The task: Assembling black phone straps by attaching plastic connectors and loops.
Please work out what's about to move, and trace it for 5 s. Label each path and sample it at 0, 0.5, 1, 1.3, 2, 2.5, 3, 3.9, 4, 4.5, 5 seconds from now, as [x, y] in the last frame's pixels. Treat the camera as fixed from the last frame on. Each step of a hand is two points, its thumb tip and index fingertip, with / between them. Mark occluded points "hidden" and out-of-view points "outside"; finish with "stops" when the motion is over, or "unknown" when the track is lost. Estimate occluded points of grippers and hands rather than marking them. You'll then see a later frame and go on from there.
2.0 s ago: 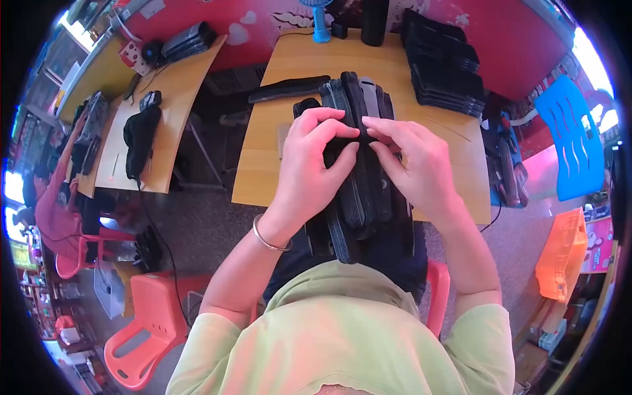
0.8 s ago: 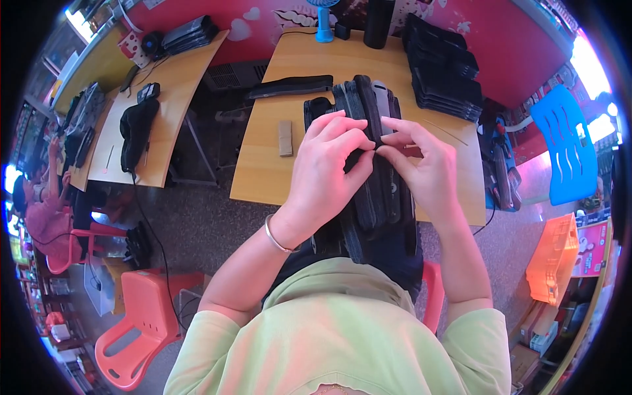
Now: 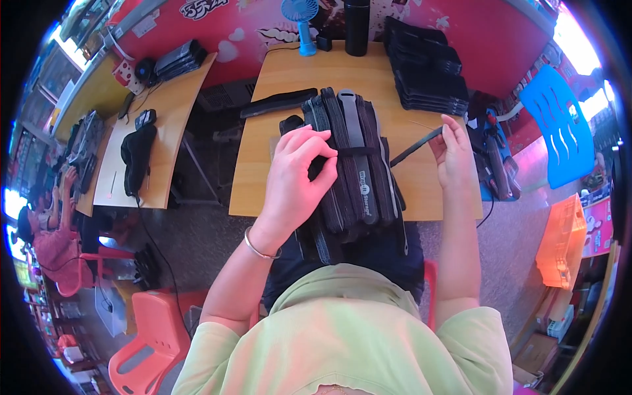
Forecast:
thin black tie strip: [415, 147] [415, 150] [426, 173] stops
single black padded strap: hidden hidden hidden [404, 220] [434, 156] [395, 149] [444, 136] [292, 55] [284, 60] [277, 79] [277, 79]
single black padded strap: hidden hidden hidden hidden hidden [385, 176] [420, 149] [290, 64] [291, 75] [293, 83] [293, 83]
left hand: [335, 160]/[333, 151] [356, 154]/[361, 130] [363, 176]/[369, 140] [362, 178]/[371, 144] [360, 180]/[369, 149] unknown
right hand: [445, 121]/[440, 113] [447, 124]/[441, 115] [413, 199]/[422, 176] [397, 224]/[402, 185] [432, 182]/[426, 172] [396, 186]/[402, 170] [435, 147]/[436, 143] [326, 66]/[319, 49] [313, 65]/[305, 48] [410, 137]/[407, 135] [392, 208]/[393, 191]

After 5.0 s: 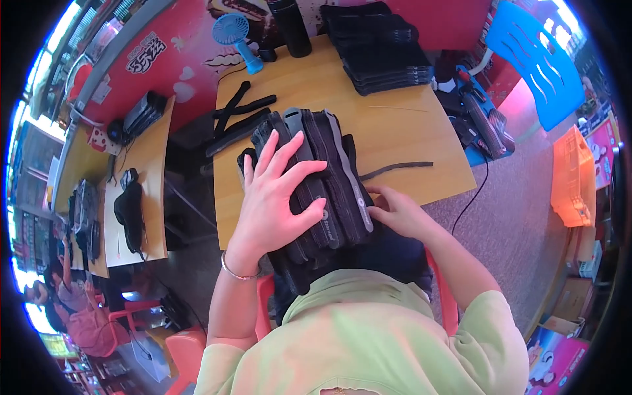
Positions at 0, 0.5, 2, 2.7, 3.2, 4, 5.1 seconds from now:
small stack of black straps with gray logo strap: [365, 190] [379, 191] [413, 145] [457, 140] [441, 173] [492, 167] [431, 145]
left hand: [318, 202]/[321, 167] [312, 205]/[317, 169] [329, 214]/[321, 176] [326, 208]/[313, 170] [334, 201]/[323, 163] [349, 201]/[352, 173] [351, 197]/[352, 171]
right hand: [371, 207]/[370, 188] [385, 181]/[374, 179] [435, 136]/[425, 141] [486, 145]/[472, 136] [460, 187]/[440, 157] [504, 155]/[495, 130] [450, 134]/[432, 110]

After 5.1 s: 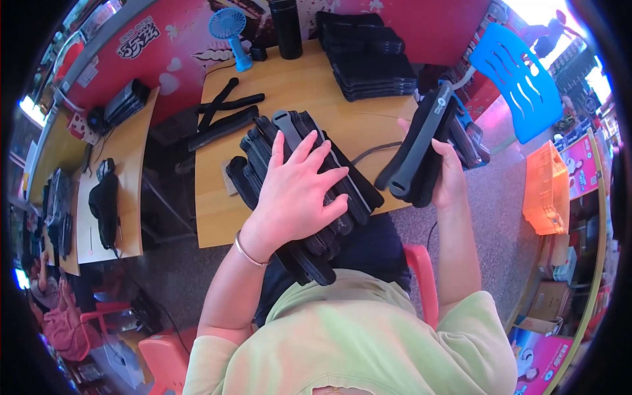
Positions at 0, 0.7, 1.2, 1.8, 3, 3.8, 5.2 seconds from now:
small stack of black straps with gray logo strap: [423, 146] [420, 148] [428, 148] [426, 147] [239, 85] [231, 101] [231, 101]
right hand: [436, 139]/[420, 117] [431, 144]/[417, 117] [428, 140]/[413, 120] [424, 138]/[411, 118] [254, 87]/[230, 72] [362, 180]/[361, 158] [351, 179]/[354, 167]

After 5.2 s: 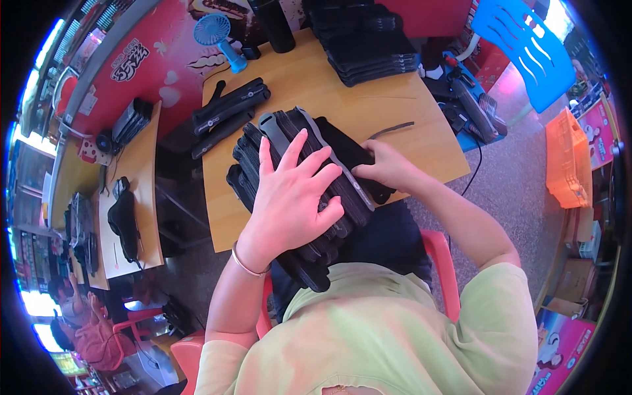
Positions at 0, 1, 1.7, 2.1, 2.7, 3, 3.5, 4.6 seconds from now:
large bundle of black and gray straps: [300, 192] [292, 197] [278, 202] [297, 196] [264, 205] [175, 246] [174, 305] [260, 286]
thin black tie strip: [391, 128] [391, 128] [383, 148] hidden hidden hidden hidden hidden
small stack of plain black straps: [354, 158] [253, 75] [243, 101] stops
left hand: [337, 197]/[333, 170] [343, 195]/[338, 172] [290, 196]/[278, 172] [265, 203]/[234, 188] [236, 216]/[210, 197] [148, 271]/[130, 241] [168, 315]/[154, 305] [267, 291]/[259, 301]
right hand: [356, 169]/[360, 155] [270, 73]/[253, 44] [377, 157]/[376, 148] [351, 150]/[351, 159] [323, 148]/[330, 160] [207, 184]/[213, 184] [193, 274]/[200, 273] [272, 274]/[277, 270]

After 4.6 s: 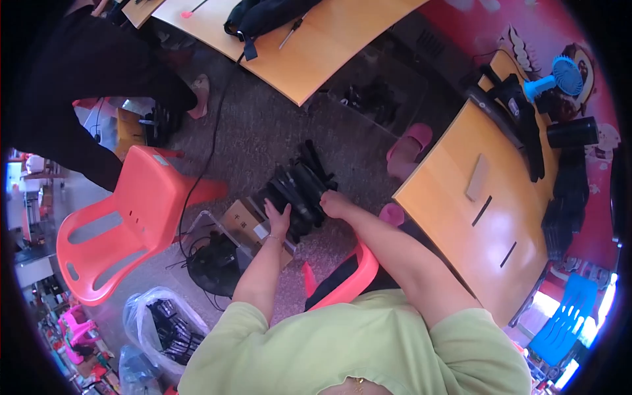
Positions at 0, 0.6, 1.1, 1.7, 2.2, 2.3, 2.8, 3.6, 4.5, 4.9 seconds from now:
large bundle of black and gray straps: [298, 196] [341, 211] stops
single black padded strap: [524, 88] [524, 88] [524, 88] [524, 88] [524, 88] [524, 88] [505, 84] [530, 128] [552, 157] [552, 157]
small stack of black straps with gray logo strap: [510, 101] [510, 101] [510, 101] [510, 101] [510, 101] [510, 101] [510, 101] [503, 148] [530, 159] [535, 93]
small stack of plain black straps: [528, 133] [528, 133] [528, 133] [523, 140] [508, 162] [500, 156] [492, 136] [498, 132] [531, 142] [529, 164]
thin stack of dark gray straps: [494, 117] [494, 117] [494, 117] [494, 117] [494, 117] [494, 117] [494, 117] [498, 156] [510, 174] [518, 186]
left hand: [291, 200]/[268, 194] [292, 185]/[292, 190] [415, 151]/[414, 147] [508, 184]/[506, 171] [521, 159]/[518, 157] [514, 147]/[511, 147] [508, 125]/[504, 116] [518, 133]/[512, 125] [549, 167]/[538, 139] [551, 177]/[543, 150]
right hand: [321, 200]/[325, 200] [387, 253]/[374, 236] [510, 246]/[511, 235] [519, 170]/[537, 156] [529, 187]/[530, 175] [538, 154]/[538, 146] [515, 95]/[511, 79] [529, 151]/[521, 144] [544, 215]/[552, 194] [549, 198]/[555, 190]

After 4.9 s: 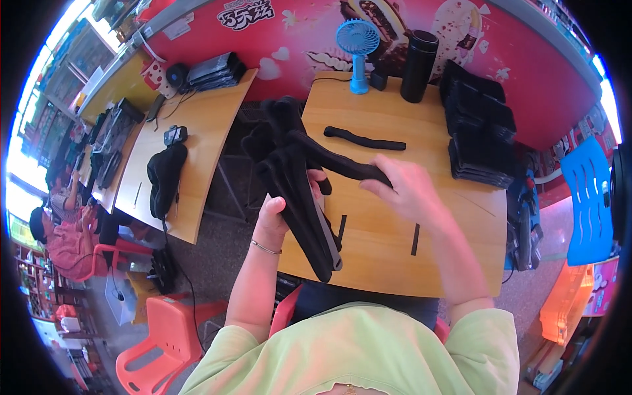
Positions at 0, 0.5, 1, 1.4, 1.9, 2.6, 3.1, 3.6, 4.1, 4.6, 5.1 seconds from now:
single black padded strap: [341, 163] [403, 85] [362, 141] [354, 145] [363, 160] [365, 173] [357, 189] [392, 225] [473, 105] [339, 153] hidden
small stack of black straps with gray logo strap: [288, 128] [367, 40] [308, 132] [306, 166] [309, 190] [310, 212] [298, 206] [319, 224] [250, 205] [314, 167] [396, 130]
small stack of plain black straps: [286, 197] [247, 201] [260, 189] [259, 194] [274, 198] [271, 211] [262, 214] [270, 252] [219, 222] [283, 197] [235, 220]
thin stack of dark gray straps: [312, 209] [275, 215] [294, 192] [292, 203] [299, 213] [295, 225] [276, 226] [258, 228] [242, 229] [316, 206] [248, 207]
left hand: [284, 199]/[311, 166] [252, 205]/[266, 168] [275, 205]/[295, 145] [273, 215]/[290, 151] [280, 236]/[305, 183] [267, 250]/[306, 199] [258, 253]/[288, 205] [255, 285]/[294, 253] [227, 259]/[244, 205] [302, 217]/[314, 171] [206, 211]/[222, 170]
right hand: [372, 181]/[377, 166] [417, 113]/[420, 113] [399, 170]/[394, 188] [387, 169]/[390, 174] [402, 127]/[403, 116] [401, 132]/[395, 127] [398, 172]/[400, 167] [437, 211]/[448, 218] [493, 152]/[485, 137] [327, 210]/[325, 179] [381, 159]/[389, 144]

